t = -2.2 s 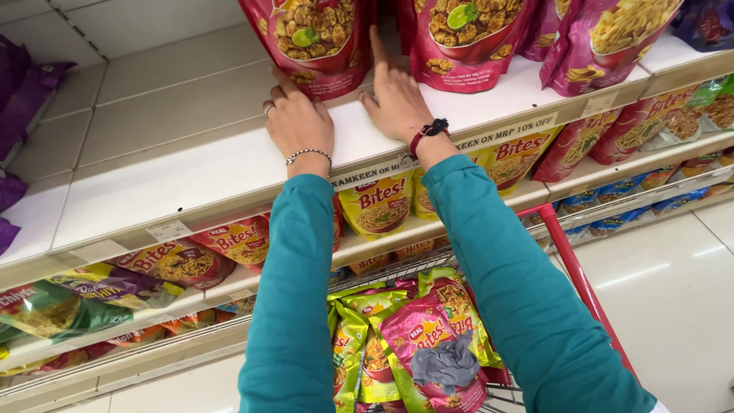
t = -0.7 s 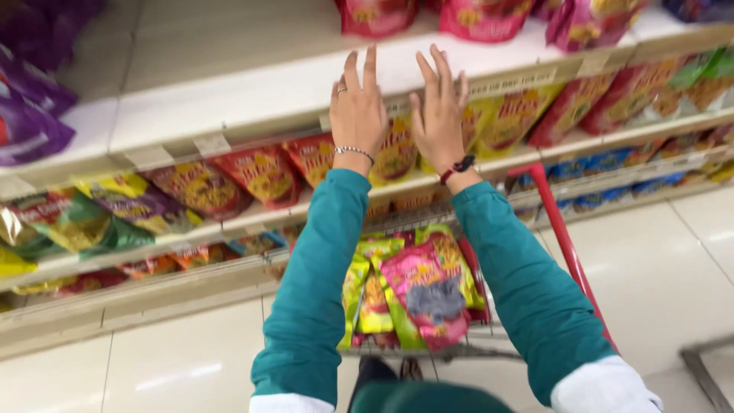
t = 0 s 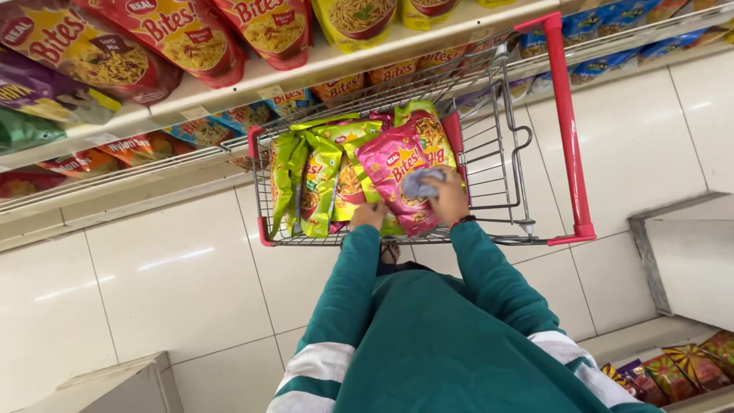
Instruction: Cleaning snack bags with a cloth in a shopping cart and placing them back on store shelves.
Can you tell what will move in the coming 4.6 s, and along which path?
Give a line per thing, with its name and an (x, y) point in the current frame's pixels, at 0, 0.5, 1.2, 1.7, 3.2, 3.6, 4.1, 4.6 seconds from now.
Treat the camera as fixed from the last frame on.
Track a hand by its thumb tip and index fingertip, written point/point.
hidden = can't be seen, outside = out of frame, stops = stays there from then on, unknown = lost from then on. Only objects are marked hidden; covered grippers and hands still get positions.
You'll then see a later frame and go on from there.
pink snack bag: (400, 176) (397, 164) (364, 162) (363, 158) (389, 169) (393, 166) (379, 149) (347, 138)
grey cloth: (421, 184) (406, 170) (351, 153) (346, 122) (412, 152) (393, 180) (353, 189) (357, 153)
left hand: (384, 201)/(379, 209) (378, 189)/(377, 186) (378, 222)/(342, 174) (374, 217)/(340, 173) (369, 225)/(358, 180) (365, 222)/(363, 178) (346, 209)/(341, 184) (345, 203)/(335, 182)
right hand: (426, 200)/(418, 181) (415, 180)/(411, 165) (363, 165)/(361, 152) (357, 153)/(355, 142) (411, 167)/(421, 157) (398, 193)/(397, 187) (362, 202)/(350, 191) (352, 184)/(347, 162)

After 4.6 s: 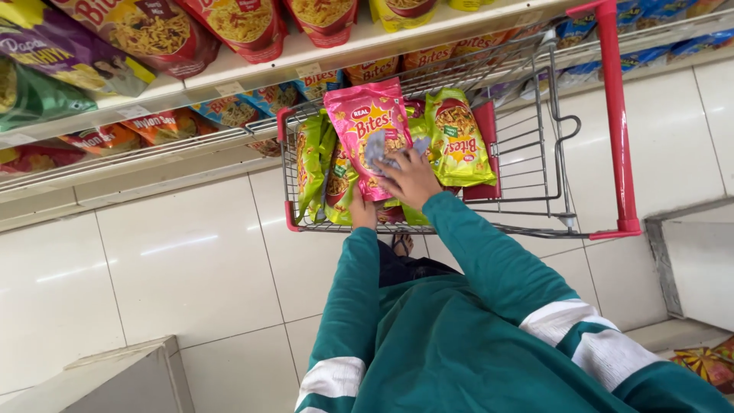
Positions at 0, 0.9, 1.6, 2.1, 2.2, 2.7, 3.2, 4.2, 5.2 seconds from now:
pink snack bag: (370, 134) (403, 114) (408, 154) (411, 153) (408, 155) (422, 122) (368, 96) outside outside
grey cloth: (388, 149) (465, 137) (384, 149) (473, 150) (470, 150) (450, 151) (438, 155) stops
left hand: (366, 200)/(357, 178) (385, 171)/(380, 148) (381, 191)/(363, 183) (419, 195)/(408, 151) (421, 193)/(415, 150) (391, 149)/(386, 137) (373, 124)/(347, 93) outside outside
right hand: (382, 180)/(377, 157) (473, 132)/(481, 120) (390, 164)/(380, 149) (471, 160)/(491, 145) (464, 165)/(489, 149) (475, 161)/(490, 135) (409, 94)/(401, 82) outside outside

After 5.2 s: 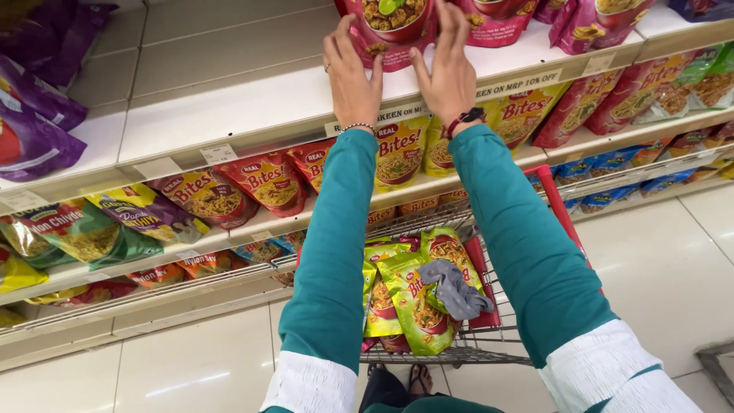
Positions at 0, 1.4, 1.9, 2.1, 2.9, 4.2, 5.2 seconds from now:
grey cloth: (454, 288) (450, 313) (418, 291) (405, 285) (432, 302) (442, 327) (410, 289)
lime green snack bag: (416, 302) (419, 311) (409, 310) (411, 311) (414, 313) (397, 287) (405, 291)
left hand: (379, 58)/(349, 15) (390, 316)/(388, 313) (386, 313)/(381, 311) (390, 315)/(386, 314) (396, 314)/(392, 313) (390, 302)/(383, 289) (400, 323)/(389, 309)
right hand: (409, 50)/outside (455, 297)/(456, 301) (411, 320)/(410, 295) (402, 293)/(405, 276) (420, 317)/(426, 292) (425, 314)/(425, 308) (407, 311)/(405, 288)

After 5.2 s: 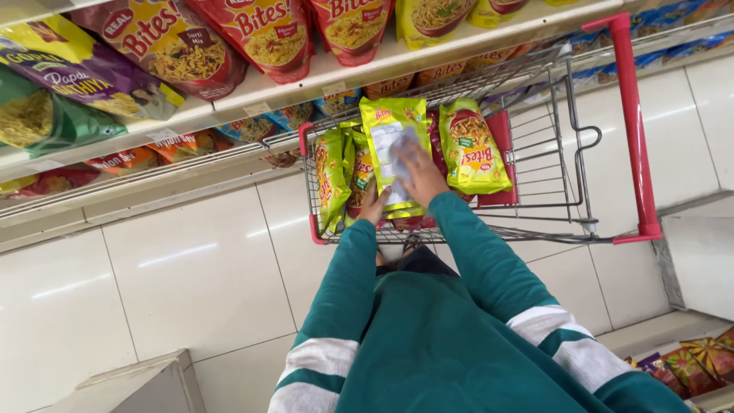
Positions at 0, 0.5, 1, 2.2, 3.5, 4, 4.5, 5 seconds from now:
grey cloth: (405, 151) (417, 130) (460, 152) (468, 197) stops
lime green snack bag: (397, 155) (390, 162) (393, 162) (338, 56) outside outside outside outside
left hand: (388, 191)/(376, 176) (375, 195)/(376, 189) (393, 189)/(385, 184) (332, 116)/(256, 64) outside outside outside outside
right hand: (399, 176)/(399, 150) (402, 133)/(412, 117) (437, 166)/(447, 146) (363, 112)/(379, 18) outside outside outside outside

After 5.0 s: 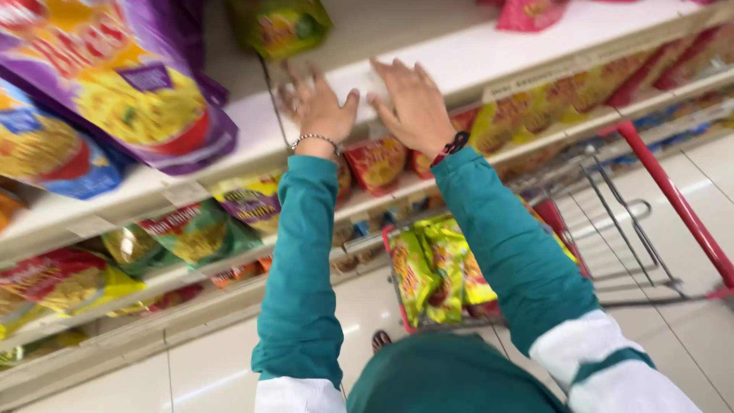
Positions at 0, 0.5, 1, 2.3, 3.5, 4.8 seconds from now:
grey cloth: (570, 254) (570, 254) (558, 255) (541, 248) (536, 252) (491, 241)
lime green snack bag: (559, 227) (559, 227) (559, 227) (552, 239) (548, 241) (529, 228)
left hand: (356, 92)/(305, 58) (499, 216)/(505, 202) (517, 292)/(515, 284) (496, 217)/(484, 217) (505, 260)/(473, 260) (543, 291)/(489, 264)
right hand: (371, 97)/(376, 60) (505, 215)/(504, 196) (546, 272)/(541, 249) (534, 243)/(532, 231) (522, 250)/(524, 240) (485, 255)/(473, 237)

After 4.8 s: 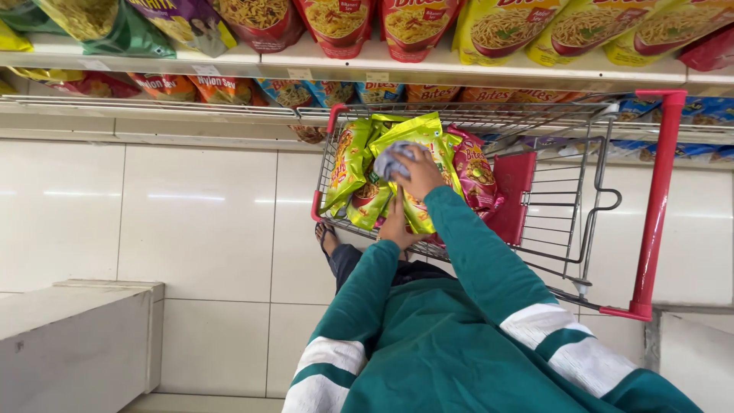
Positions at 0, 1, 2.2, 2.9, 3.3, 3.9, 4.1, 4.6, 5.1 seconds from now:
grey cloth: (395, 162) (433, 197) (495, 186) (453, 181) (476, 167) (477, 204) (481, 200) (447, 217) (447, 217)
lime green snack bag: (421, 166) (420, 167) (460, 164) (434, 211) (433, 204) (443, 199) (445, 179) (411, 38) outside
left hand: (427, 238)/(395, 186) (421, 236)/(395, 180) (447, 238)/(429, 178) (418, 213)/(411, 201) (413, 209)/(408, 204) (440, 197)/(430, 188) (450, 169)/(440, 166) (450, 58)/(434, 67) outside
right hand: (393, 175)/(394, 151) (432, 206)/(443, 182) (506, 179)/(485, 171) (443, 194)/(455, 175) (454, 180)/(467, 168) (464, 214)/(485, 202) (463, 209)/(482, 191) (422, 145)/(447, 85) outside

